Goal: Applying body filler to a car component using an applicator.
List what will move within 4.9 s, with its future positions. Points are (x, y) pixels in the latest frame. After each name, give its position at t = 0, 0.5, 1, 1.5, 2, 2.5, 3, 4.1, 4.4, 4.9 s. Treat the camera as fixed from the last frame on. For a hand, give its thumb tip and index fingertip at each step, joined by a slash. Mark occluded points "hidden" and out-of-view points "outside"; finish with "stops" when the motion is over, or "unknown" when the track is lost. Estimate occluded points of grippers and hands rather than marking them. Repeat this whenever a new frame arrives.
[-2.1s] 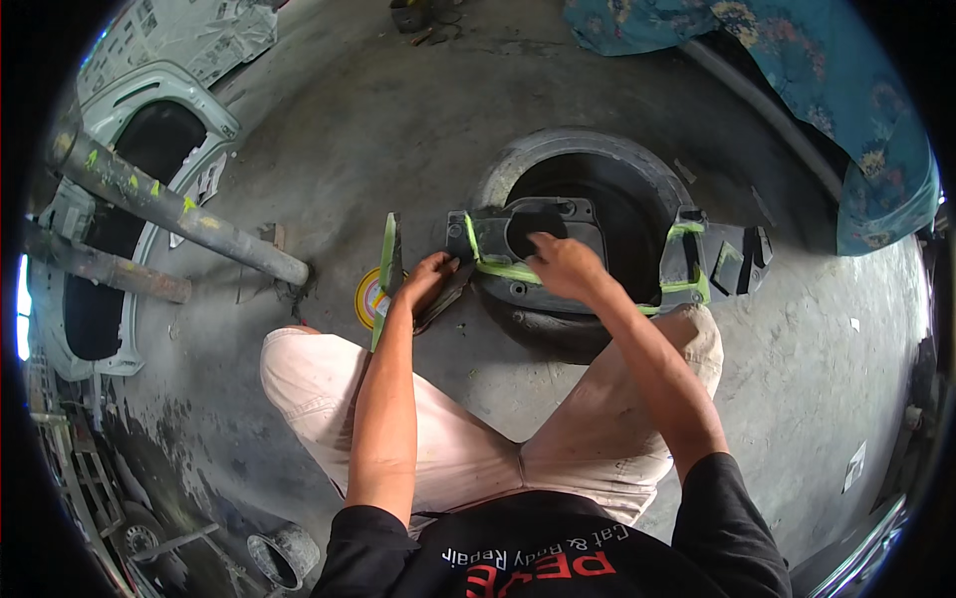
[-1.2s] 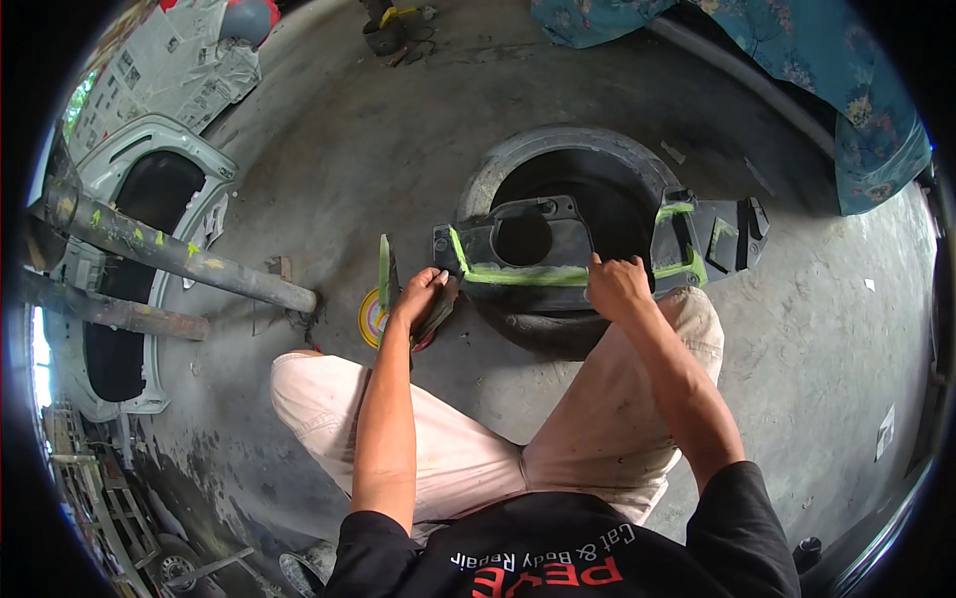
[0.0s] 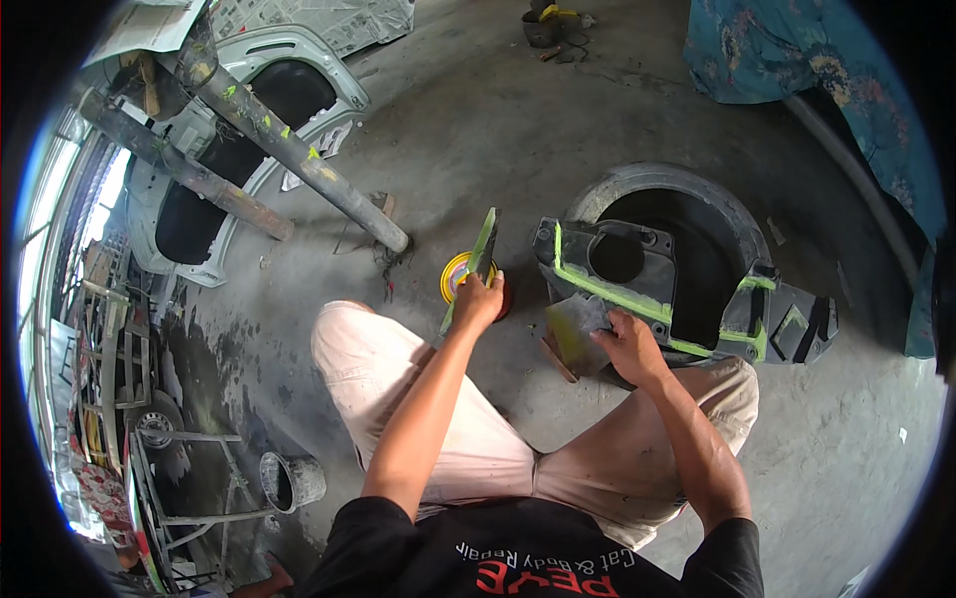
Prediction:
long narrow trim piece with green filler: (478, 262) (478, 255) (483, 256) (466, 280) (488, 275) (498, 216) (627, 175) (629, 182) stops
wide putty scraper with white handle: (568, 344) (571, 363) (579, 369) (578, 373) (576, 367) (581, 340) (548, 361) (545, 327) (539, 352) (480, 336)
putty scraper with green-coated blade: (578, 327) (576, 349) (583, 355) (576, 356) (578, 352) (587, 330) (552, 355) (556, 299) (542, 309) (546, 358)
left hand: (499, 272)/(476, 277) (479, 285)/(455, 270) (484, 272)/(471, 252) (491, 331)/(434, 319) (503, 329)/(468, 325) (514, 289)/(470, 279) (595, 214)/(566, 175) (522, 237)/(511, 234) (517, 329)/(515, 324) (465, 353)/(456, 341)
right hand: (597, 333)/(609, 328) (589, 352)/(597, 340) (598, 357)/(601, 345) (598, 357)/(604, 346) (598, 359)/(606, 348) (606, 339)/(617, 330) (568, 362)/(570, 354) (577, 295)/(581, 301) (568, 303)/(568, 300) (572, 389)/(573, 361)

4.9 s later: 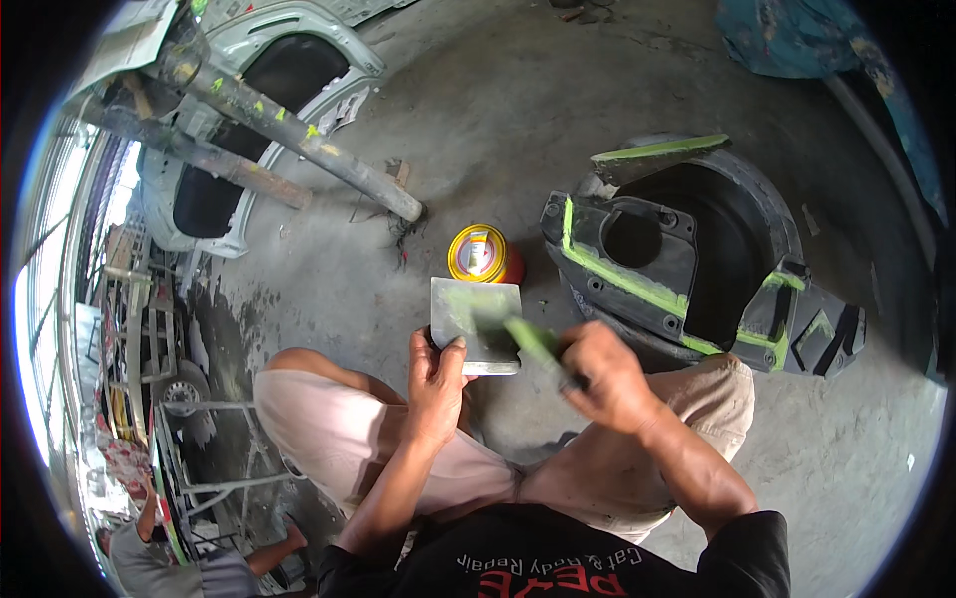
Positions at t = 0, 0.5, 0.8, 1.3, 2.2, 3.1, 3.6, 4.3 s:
wide putty scraper with white handle: (475, 324) (472, 301) (456, 302) (444, 314) (443, 339) (428, 351) (457, 363) (460, 351)
putty scraper with green-coated blade: (541, 353) (488, 374) (467, 362) (466, 328) (451, 352) (437, 347) (491, 338) (474, 350)
left hand: (458, 342)/(451, 328) (442, 322)/(474, 291) (424, 330)/(462, 306) (430, 346)/(452, 318) (417, 370)/(468, 317) (407, 390)/(458, 313) (451, 382)/(478, 329) (454, 373)/(483, 308)
right hand: (567, 386)/(568, 359) (513, 392)/(491, 353) (482, 378)/(469, 335) (480, 357)/(474, 306) (459, 375)/(455, 334) (450, 370)/(447, 324) (489, 355)/(485, 318) (468, 376)/(461, 336)

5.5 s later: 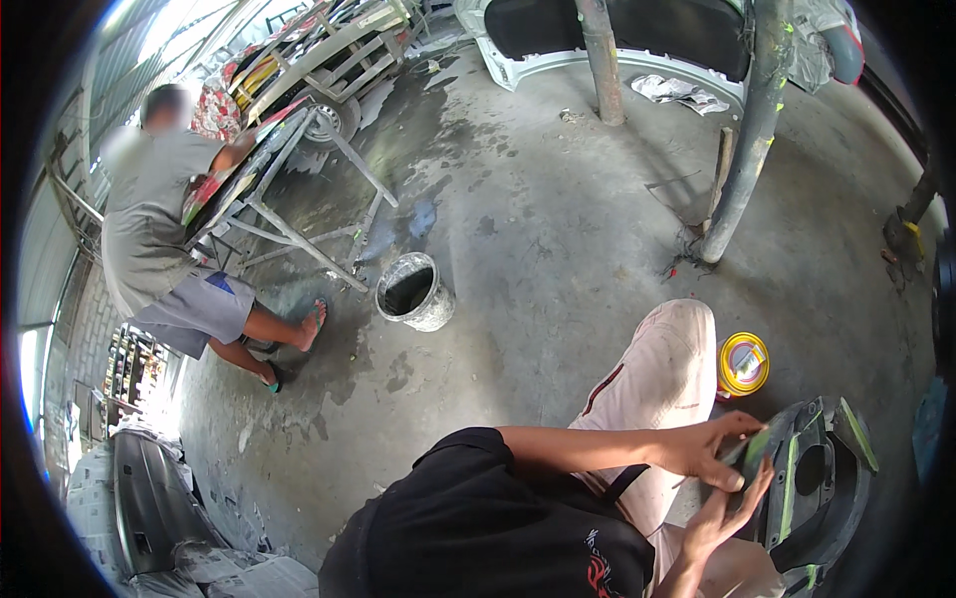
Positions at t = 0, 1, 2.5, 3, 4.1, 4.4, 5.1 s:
putty scraper with green-coated blade: (751, 463) (747, 462) (744, 449) (706, 484) (727, 435) (722, 440) (730, 435)
left hand: (734, 491)/(764, 422) (752, 426)/(758, 416) (744, 425)/(761, 461) (730, 456)/(713, 495) (747, 405)/(762, 427) (739, 418)/(754, 436) (753, 424)/(761, 435)
right hand: (722, 482)/(757, 451) (725, 489)/(756, 463) (692, 483)/(749, 447) (756, 458)/(753, 454) (767, 467)/(748, 475) (754, 469)/(743, 488) (750, 464)/(733, 480)

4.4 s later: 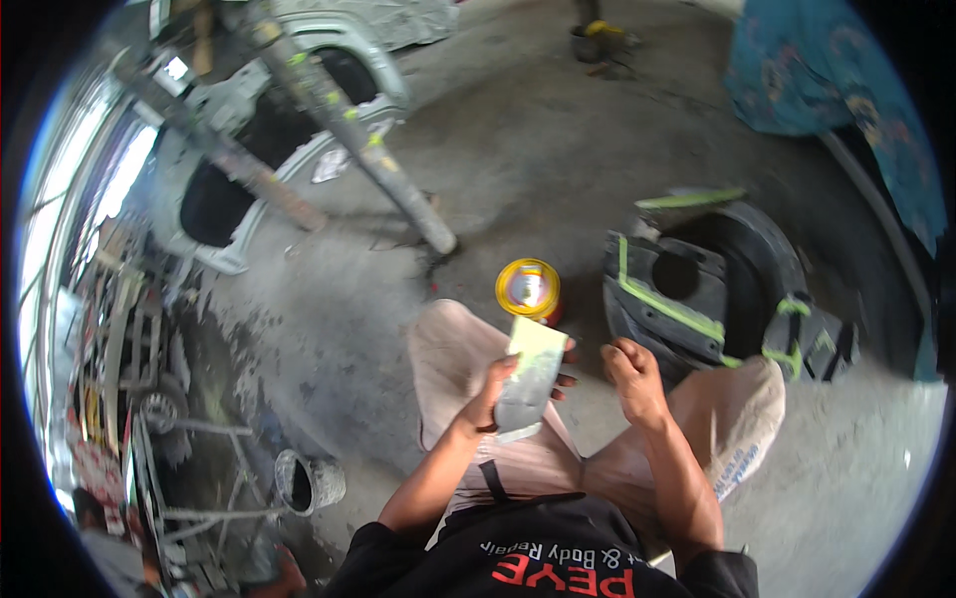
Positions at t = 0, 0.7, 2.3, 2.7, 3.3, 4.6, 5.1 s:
wide putty scraper with white handle: hidden hidden hidden hidden hidden (543, 406) (604, 360)
putty scraper with green-coated blade: (529, 377) (544, 360) (509, 338) (508, 320) (522, 325) (545, 336) (577, 359)
left hand: (513, 354)/(562, 339) (544, 337)/(577, 327) (481, 320)/(522, 295) (473, 296)/(520, 285) (489, 295)/(529, 270) (511, 326)/(566, 321) (578, 379)/(584, 329)
right hand: (606, 349)/(616, 370) (601, 350)/(604, 373) (566, 374)/(562, 358) (569, 358)/(563, 357) (566, 338)/(559, 339) (545, 431)/(548, 373) (598, 367)/(598, 348)

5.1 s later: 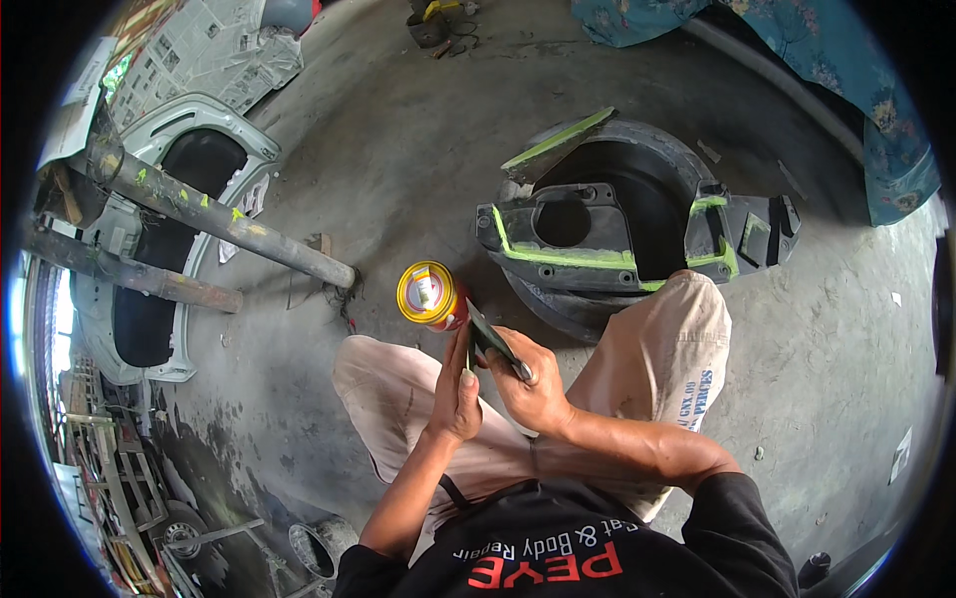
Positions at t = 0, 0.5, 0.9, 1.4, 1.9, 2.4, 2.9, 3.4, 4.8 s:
wide putty scraper with white handle: (497, 344) (490, 332) (490, 326) (461, 355) (455, 364) (471, 402) (396, 366) (456, 398) (481, 345)
putty scraper with green-coated blade: (471, 353) (464, 347) (456, 363) (443, 358) (435, 351) hidden hidden hidden (493, 327)
left hand: (472, 375)/(472, 318) (463, 362)/(468, 313) (441, 355)/(451, 331) (410, 364)/(450, 324) (420, 345)/(467, 340) (448, 364)/(493, 374) (340, 345)/(420, 332) (417, 366)/(471, 376) (502, 353)/(450, 308)
right hand: (494, 353)/(487, 334) (495, 357)/(482, 318) (493, 351)/(490, 317) (470, 394)/(457, 339) (463, 402)/(450, 347) (456, 353)/(463, 356) (470, 340)/(482, 339) (456, 355)/(456, 356) (498, 346)/(501, 345)

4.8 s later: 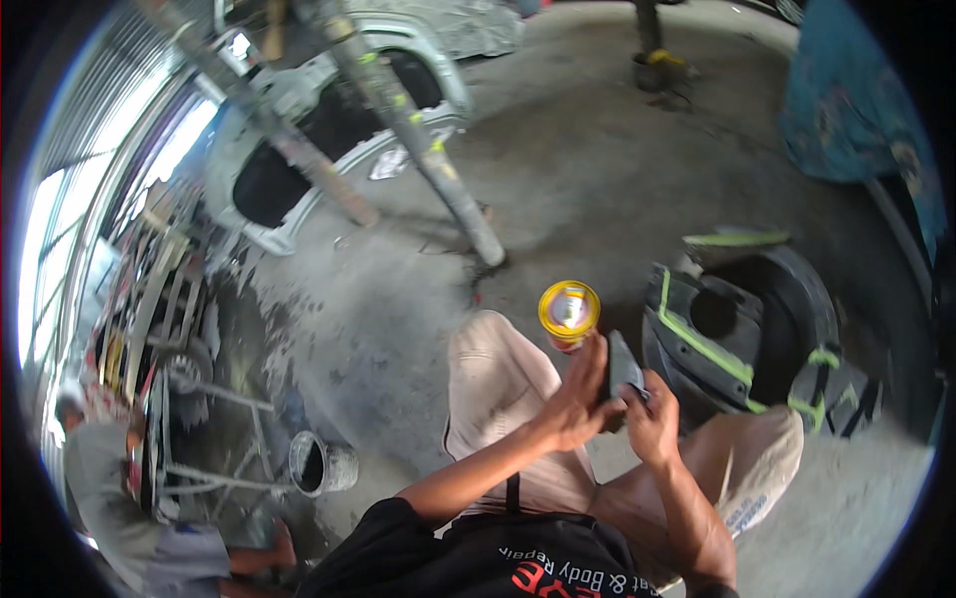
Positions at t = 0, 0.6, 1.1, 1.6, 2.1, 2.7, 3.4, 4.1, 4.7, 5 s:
wide putty scraper with white handle: (606, 381) (587, 373) (554, 332) (576, 335) (569, 394) (578, 415) (547, 364) (538, 374) stops
putty scraper with green-coated blade: (626, 371) (601, 402) (643, 377) (632, 376) (636, 374) (649, 369) hidden hidden hidden hidden
red body filler can: (571, 317) (571, 317) (571, 317) (568, 314) (591, 360) (599, 373) stops
round yellow can lid: (569, 309) (569, 309) (569, 309) (568, 302) (592, 350) (598, 366) (552, 320) (543, 337) stops
left hand: (620, 397)/(597, 337) (567, 339)/(596, 354) (575, 285)/(557, 301) (595, 323)/(551, 279) (604, 385)/(591, 319) (616, 404)/(598, 333) (581, 340)/(531, 296) (570, 357)/(527, 313) stops
right hand: (621, 389)/(624, 389) (593, 416)/(604, 396) (656, 366)/(660, 366) (644, 371)/(650, 361) (646, 370)/(653, 359) (660, 363)/(667, 360) (608, 368)/(607, 368) (587, 376)/(587, 377) (583, 390)/(582, 386) (581, 389)/(581, 385)

